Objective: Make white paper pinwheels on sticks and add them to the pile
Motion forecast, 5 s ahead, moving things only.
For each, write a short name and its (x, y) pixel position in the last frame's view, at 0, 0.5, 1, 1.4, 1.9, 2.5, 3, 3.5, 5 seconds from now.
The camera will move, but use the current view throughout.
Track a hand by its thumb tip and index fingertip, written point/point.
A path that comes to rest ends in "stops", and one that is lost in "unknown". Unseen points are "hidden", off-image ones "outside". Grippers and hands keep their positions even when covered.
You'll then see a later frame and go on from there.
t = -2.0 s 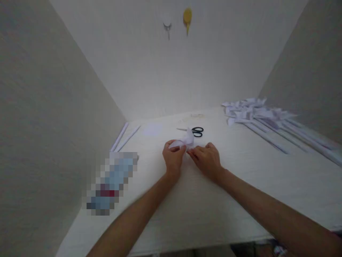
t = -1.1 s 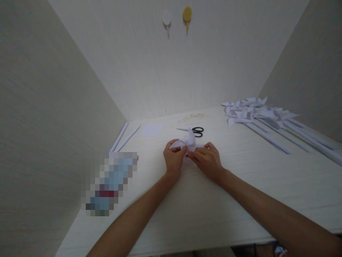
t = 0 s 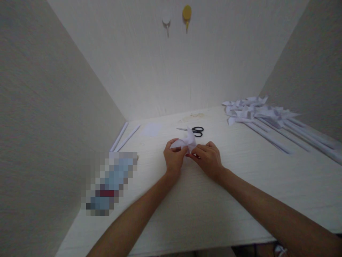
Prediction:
white paper pinwheel head: (188, 142) (188, 143) (188, 143) (187, 143) (187, 141) (186, 141) (185, 140) (184, 139) (187, 151)
left hand: (187, 148)/(179, 139) (187, 147)/(178, 139) (187, 147)/(178, 137) (188, 147)/(179, 137) (188, 147)/(178, 138) (187, 145)/(179, 138) (185, 144)/(178, 139) (183, 142)/(179, 139) (182, 143)/(186, 144)
right hand: (187, 152)/(194, 157) (185, 155)/(189, 145) (185, 155)/(190, 151) (187, 152)/(192, 151) (188, 151)/(189, 151) (189, 151)/(188, 151) (189, 152)/(188, 153) (193, 147)/(191, 146) (195, 144)/(194, 145)

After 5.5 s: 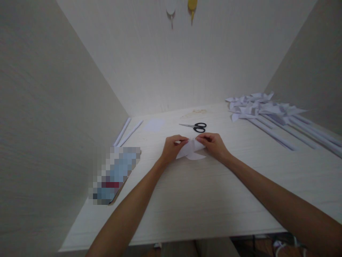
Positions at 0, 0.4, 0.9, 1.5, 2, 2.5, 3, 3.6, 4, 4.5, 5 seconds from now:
white paper pinwheel head: (191, 147) (193, 148) (193, 149) (193, 149) (193, 150) (193, 149) (193, 149) (193, 149) (193, 149) (193, 151) (191, 154)

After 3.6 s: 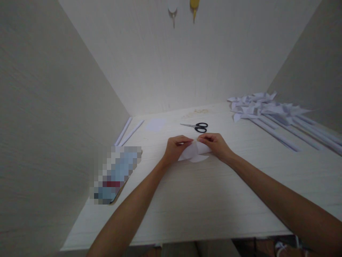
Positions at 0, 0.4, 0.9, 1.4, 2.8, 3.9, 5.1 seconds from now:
white paper pinwheel head: (195, 149) (195, 149) (195, 151) (193, 154) (195, 155) (195, 155) (194, 139)
left hand: (192, 143)/(194, 142) (192, 143)/(194, 142) (193, 145)/(193, 136) (193, 146)/(192, 138) (193, 148)/(191, 132) (193, 148)/(192, 132) (185, 137)/(181, 139)
right hand: (198, 140)/(197, 142) (198, 140)/(197, 142) (197, 142)/(197, 143) (197, 144)/(197, 143) (197, 144)/(196, 143) (196, 144)/(196, 143) (204, 134)/(205, 133)

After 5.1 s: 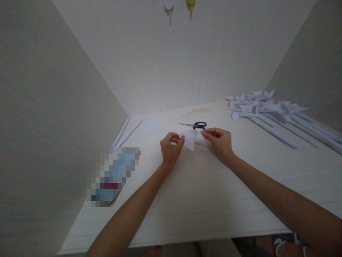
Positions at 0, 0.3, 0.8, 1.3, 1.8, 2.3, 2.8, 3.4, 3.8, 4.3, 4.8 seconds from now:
white paper pinwheel head: (193, 138) (193, 140) (195, 144) stops
left hand: (183, 137)/(180, 139) (183, 139)/(184, 137) (190, 142)/(192, 141) (191, 142)/(192, 142) (191, 142)/(194, 142) (190, 142)/(193, 142) (191, 143)/(192, 143) (190, 141)/(192, 143) (189, 141)/(192, 138) (190, 143)/(193, 138) (191, 142)/(193, 142)
right hand: (202, 133)/(203, 132) (200, 135)/(200, 134) (199, 136)/(198, 138) stops

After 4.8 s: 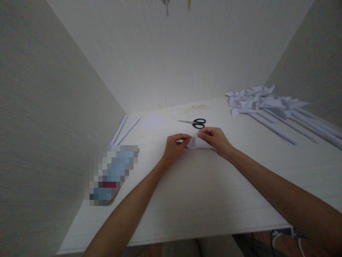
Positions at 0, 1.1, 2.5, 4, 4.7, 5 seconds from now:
left hand: (190, 140)/(192, 139) (190, 140)/(193, 139) (190, 140)/(192, 137) (190, 142)/(194, 137) (191, 141)/(194, 137) (183, 134)/(184, 130)
right hand: (197, 135)/(197, 136) (197, 136)/(198, 138) (194, 143)/(194, 135) (196, 143)/(194, 137) (198, 138)/(197, 138) (199, 138)/(198, 139)

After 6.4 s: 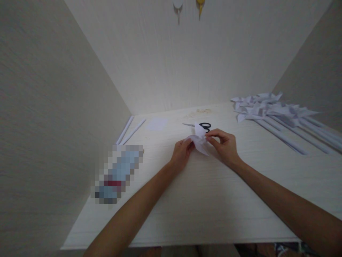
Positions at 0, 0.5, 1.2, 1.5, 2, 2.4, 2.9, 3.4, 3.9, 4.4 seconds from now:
left hand: (192, 139)/(196, 140) (191, 136)/(195, 136) (193, 136)/(195, 138) (194, 136)/(196, 137) (196, 137)/(198, 138) (198, 144)/(199, 139) (193, 143)/(198, 142) (193, 144)/(197, 147) (194, 144)/(199, 147) (194, 142)/(198, 144)
right hand: (207, 138)/(206, 137) (206, 140)/(203, 141) (205, 138)/(201, 143) (206, 138)/(203, 143) (206, 138)/(202, 144) (206, 138)/(203, 140) (205, 139)/(203, 143) (204, 140)/(201, 143) (204, 141)/(202, 142) (202, 144)/(203, 140)

